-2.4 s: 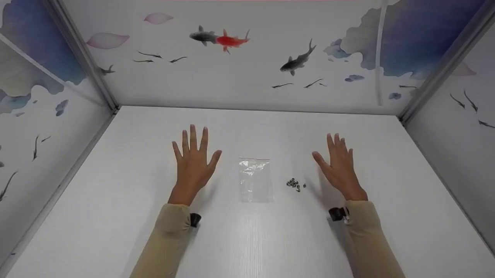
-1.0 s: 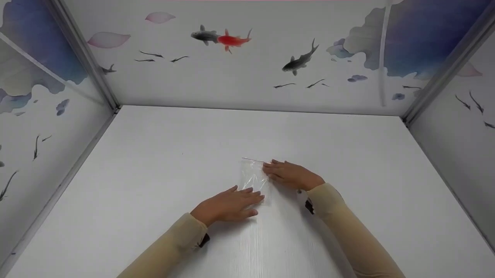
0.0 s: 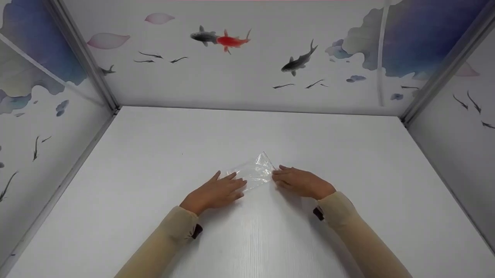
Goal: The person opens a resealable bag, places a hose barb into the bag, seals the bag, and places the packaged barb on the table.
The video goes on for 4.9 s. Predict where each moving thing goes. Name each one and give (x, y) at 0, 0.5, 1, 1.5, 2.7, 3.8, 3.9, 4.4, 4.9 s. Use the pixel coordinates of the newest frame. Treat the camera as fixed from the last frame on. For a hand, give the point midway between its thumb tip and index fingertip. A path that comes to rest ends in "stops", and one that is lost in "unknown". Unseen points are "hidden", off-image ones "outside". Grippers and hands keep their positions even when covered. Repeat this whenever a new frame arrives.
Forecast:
left hand: (248, 188) (242, 182) (243, 181) (264, 176) (272, 178) (271, 178) (271, 178) (269, 177) (268, 174)

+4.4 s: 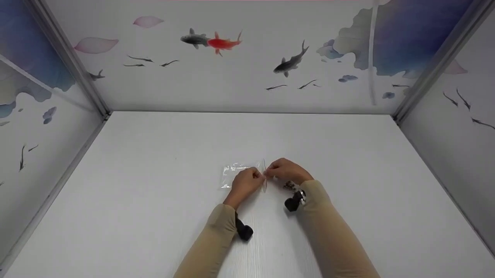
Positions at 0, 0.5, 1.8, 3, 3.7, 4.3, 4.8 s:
clear resealable plastic bag: (243, 174) (243, 174) (253, 176) stops
left hand: (265, 180) (263, 176) (251, 176) (255, 171) (263, 176) stops
right hand: (270, 176) (271, 176) (275, 176) (274, 177) (272, 177) (283, 176) (298, 182)

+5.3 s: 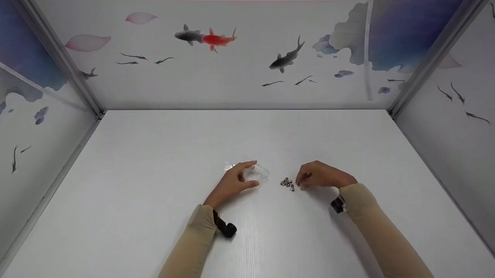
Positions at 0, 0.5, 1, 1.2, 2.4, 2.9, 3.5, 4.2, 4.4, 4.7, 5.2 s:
small metal hose barb: (299, 185) (298, 186) (296, 184) (293, 178) (265, 170) (260, 177) hidden hidden hidden hidden hidden
right hand: (303, 187) (301, 188) (299, 185) (295, 181) (268, 171) (266, 172) (278, 174) (290, 180) stops

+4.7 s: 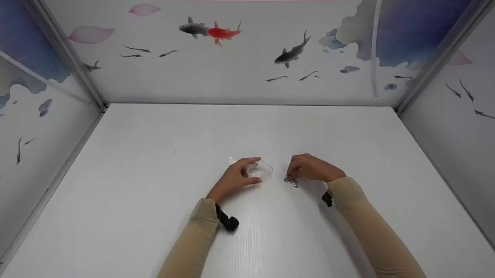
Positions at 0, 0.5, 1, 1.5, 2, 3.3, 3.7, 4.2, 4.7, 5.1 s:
small metal hose barb: (289, 176) (289, 175) (290, 174) (285, 168) (275, 166) (255, 171) stops
right hand: (293, 179) (293, 178) (293, 176) (289, 172) (279, 168) (275, 171) (286, 176) (295, 180) stops

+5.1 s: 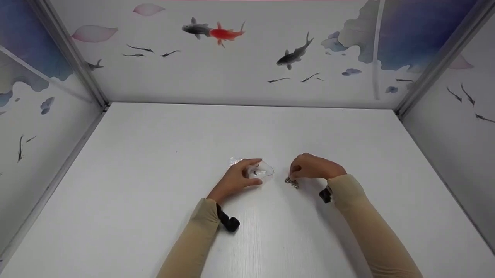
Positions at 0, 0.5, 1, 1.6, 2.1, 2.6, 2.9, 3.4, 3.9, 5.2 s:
small metal hose barb: (291, 177) (285, 172) (273, 166) (263, 172) hidden hidden hidden hidden hidden hidden
small metal hose barb: hidden hidden hidden hidden hidden hidden (287, 180) (287, 177) (287, 177) (280, 170)
right hand: (295, 179) (289, 174) (277, 169) (271, 169) (278, 171) (287, 176) (289, 178) (290, 179) (290, 179) (284, 172)

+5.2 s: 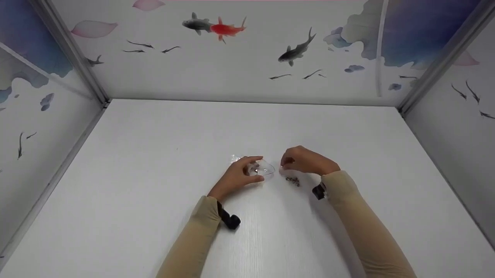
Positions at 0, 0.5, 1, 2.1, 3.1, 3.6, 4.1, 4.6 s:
small metal hose barb: (282, 168) (273, 166) (267, 166) hidden hidden hidden hidden hidden
small metal hose barb: hidden hidden hidden hidden (287, 179) (287, 179) (283, 172) (276, 167)
right hand: (285, 170) (277, 168) (271, 169) (284, 175) (289, 181) (290, 179) (286, 174) (279, 169)

